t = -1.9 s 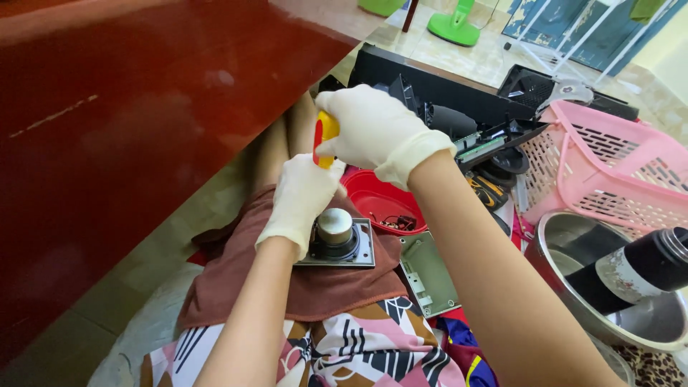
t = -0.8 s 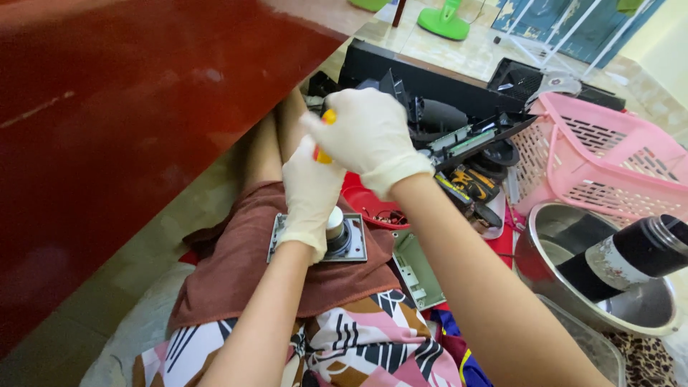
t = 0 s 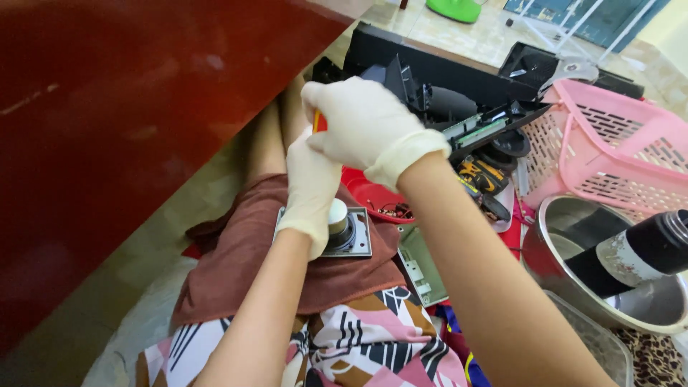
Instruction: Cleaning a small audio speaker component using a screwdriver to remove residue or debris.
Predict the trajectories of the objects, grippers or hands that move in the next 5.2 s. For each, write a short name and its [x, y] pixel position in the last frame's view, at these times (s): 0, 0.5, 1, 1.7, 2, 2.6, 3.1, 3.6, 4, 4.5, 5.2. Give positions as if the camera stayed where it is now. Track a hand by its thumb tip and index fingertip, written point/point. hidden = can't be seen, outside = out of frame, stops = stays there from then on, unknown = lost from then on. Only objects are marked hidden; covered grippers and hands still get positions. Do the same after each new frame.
yellow and red screwdriver: [319, 125] [324, 127] [323, 131] [320, 144] [315, 143] [327, 147] [322, 152] [314, 150] [311, 144] [316, 150] [303, 159]
left hand: [348, 146]/[339, 133] [350, 145]/[344, 132] [347, 147]/[342, 136] [340, 146]/[337, 135] [337, 146]/[336, 149] [346, 146]/[347, 159] [336, 160]/[341, 162] [330, 157]/[336, 163] [333, 156]/[334, 160] [334, 163]/[340, 168] [332, 167]/[342, 173]
right hand: [312, 140]/[318, 117] [316, 143]/[324, 126] [325, 142]/[324, 115] [308, 117]/[333, 110] [290, 110]/[339, 111] [299, 103]/[350, 111] [304, 108]/[343, 106] [302, 114]/[331, 112] [307, 119]/[312, 91] [305, 107]/[333, 108] [281, 135]/[287, 121]

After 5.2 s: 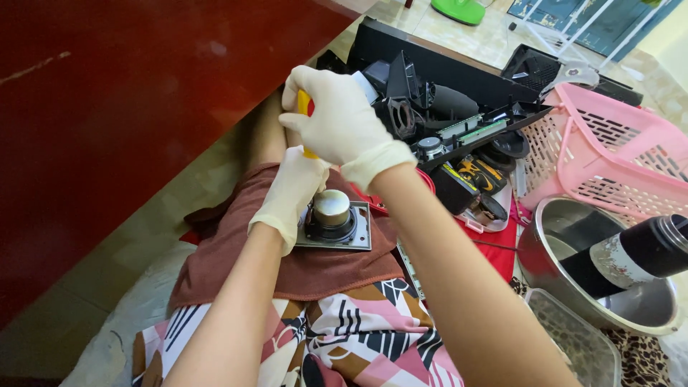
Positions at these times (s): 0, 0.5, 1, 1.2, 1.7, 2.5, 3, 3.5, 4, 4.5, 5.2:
yellow and red screwdriver: [308, 148] [394, 143] [417, 190] [417, 191] [418, 194] [407, 195] [405, 196] [404, 195] [401, 196] stops
left hand: [338, 158]/[347, 165] [337, 165]/[328, 145] [271, 188]/[283, 174] [292, 190]/[303, 169] [268, 203]/[271, 200] [286, 233]/[285, 226] [276, 226]/[279, 230] [304, 212]/[297, 223] [311, 223]/[304, 233] [314, 230]/[305, 236] [307, 221]/[317, 207]
right hand: [288, 123]/[295, 109] [416, 107]/[424, 113] [448, 185]/[440, 197] [447, 187]/[440, 199] [447, 189]/[439, 201] [434, 192]/[424, 204] stops

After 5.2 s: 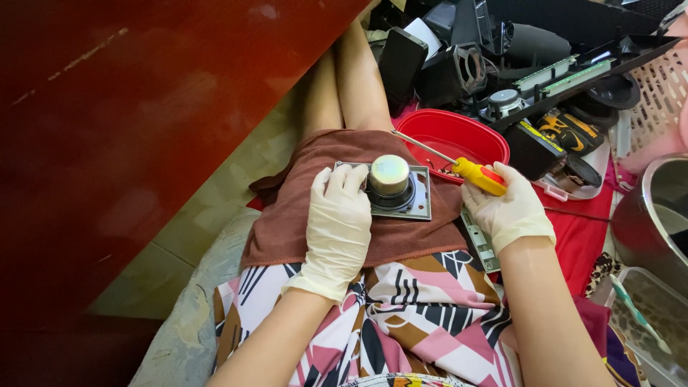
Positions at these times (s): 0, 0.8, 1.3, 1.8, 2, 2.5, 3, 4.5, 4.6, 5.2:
yellow and red screwdriver: [463, 167] [470, 167] [466, 159] [451, 165] [449, 165] [447, 166] [446, 166] [412, 238] [414, 239] [425, 222]
left hand: [362, 189]/[372, 174] [368, 202]/[363, 203] [369, 208]/[370, 205] [363, 205]/[366, 201] [366, 204]/[363, 198] [367, 205]/[366, 204] [368, 210]/[367, 207] [357, 171]/[372, 184] [352, 170]/[371, 188] [332, 198]/[333, 185]
right hand: [502, 161]/[494, 168] [509, 157]/[503, 166] [532, 97]/[531, 118] [504, 100]/[507, 116] [500, 101]/[504, 117] [498, 100]/[500, 120] [499, 99]/[503, 117] [361, 187]/[358, 171] [365, 181]/[361, 170] [360, 191]/[360, 186]

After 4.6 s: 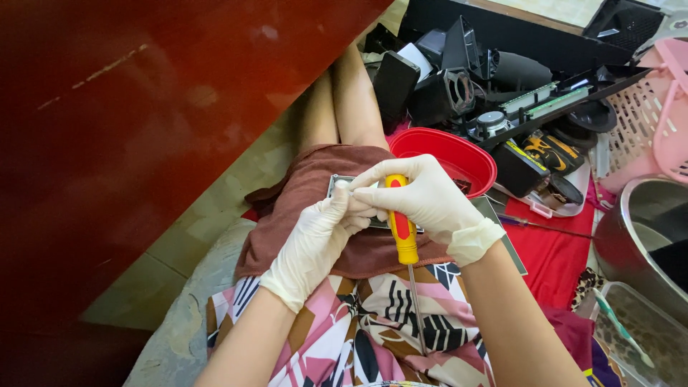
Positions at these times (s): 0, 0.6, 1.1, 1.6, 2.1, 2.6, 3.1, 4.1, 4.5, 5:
yellow and red screwdriver: [406, 247] [418, 231] [411, 253] [412, 248] [425, 250] [452, 239] [457, 234] [446, 233] [452, 225] [449, 228]
small speaker on gray panel: [371, 206] [367, 209] [361, 205] [355, 213] [361, 203] [382, 209] [376, 210] [382, 213] stops
left hand: [348, 180]/[366, 198] [329, 208]/[330, 195] [339, 209]/[336, 205] [337, 189]/[345, 200] [366, 207]/[365, 200] [354, 212]/[363, 218] [359, 223]/[356, 215] [361, 226]/[363, 226] [363, 225]/[364, 230] [361, 218]/[363, 230]
right hand: [361, 191]/[357, 181] [355, 200]/[356, 196] [356, 213]/[352, 204] [363, 207]/[355, 196] [370, 215]/[358, 192] [409, 201]/[395, 163] [416, 185]/[405, 174] [402, 183]/[399, 165] [417, 168]/[412, 158] [413, 168]/[410, 162]

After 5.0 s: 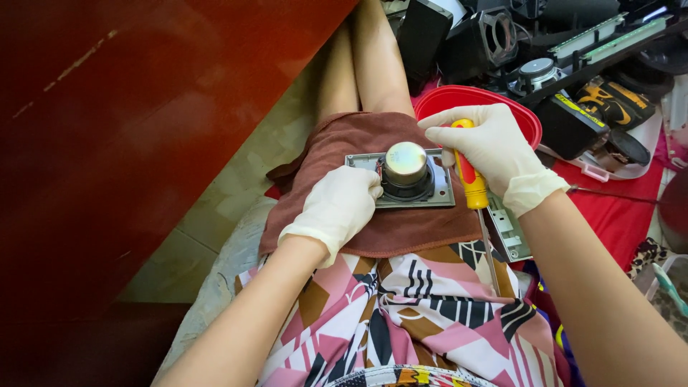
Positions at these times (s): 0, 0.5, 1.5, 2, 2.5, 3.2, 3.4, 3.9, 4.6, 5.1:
yellow and red screwdriver: [475, 195] [475, 196] [463, 176] [461, 139] [412, 162] [453, 137] [460, 119] [466, 127] [461, 130] [462, 130]
left hand: [374, 186]/[378, 200] [373, 187]/[382, 196] [375, 188]/[382, 192] [392, 185]/[387, 188] [395, 187]/[386, 184] [393, 191]/[389, 187] [389, 190]/[386, 194] stops
right hand: [432, 127]/[430, 121] [435, 126]/[431, 124] [444, 93]/[438, 83] [464, 26]/[453, 7] [370, 112]/[385, 92] [455, 76]/[475, 91] [480, 49]/[498, 56] [494, 61]/[509, 73] [485, 68]/[498, 79] [486, 68]/[498, 81]

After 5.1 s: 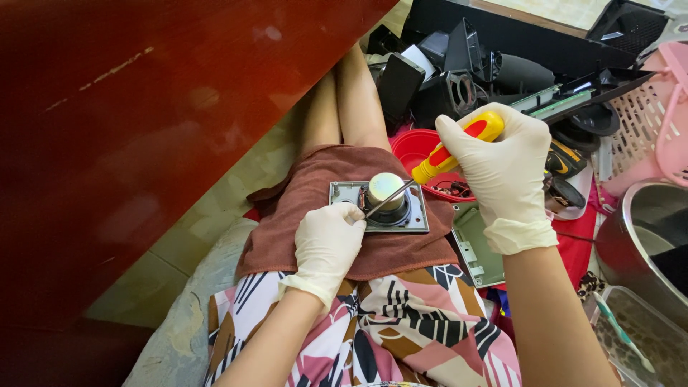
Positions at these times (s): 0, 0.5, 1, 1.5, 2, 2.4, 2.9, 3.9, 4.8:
yellow and red screwdriver: [427, 171] [412, 169] [385, 152] [389, 156] [403, 156] [409, 114] [400, 129] [418, 143] [419, 118]
small speaker on gray panel: [378, 206] [378, 206] [384, 207] [402, 205] stops
left hand: [358, 223]/[359, 221] [358, 222]/[360, 222] [359, 225]/[357, 220] [389, 184]/[371, 163] [402, 180]/[394, 165] [451, 152]/[418, 106] [433, 135]/[405, 104] [447, 165]/[441, 155] [445, 154]/[434, 142]
right hand: [446, 122]/[455, 133] [417, 130]/[428, 134] [371, 119]/[382, 112] [373, 116]/[397, 109] [412, 126]/[397, 105] [393, 121]/[400, 102] [391, 132]/[403, 107] [427, 129]/[419, 129] [404, 133]/[416, 108]

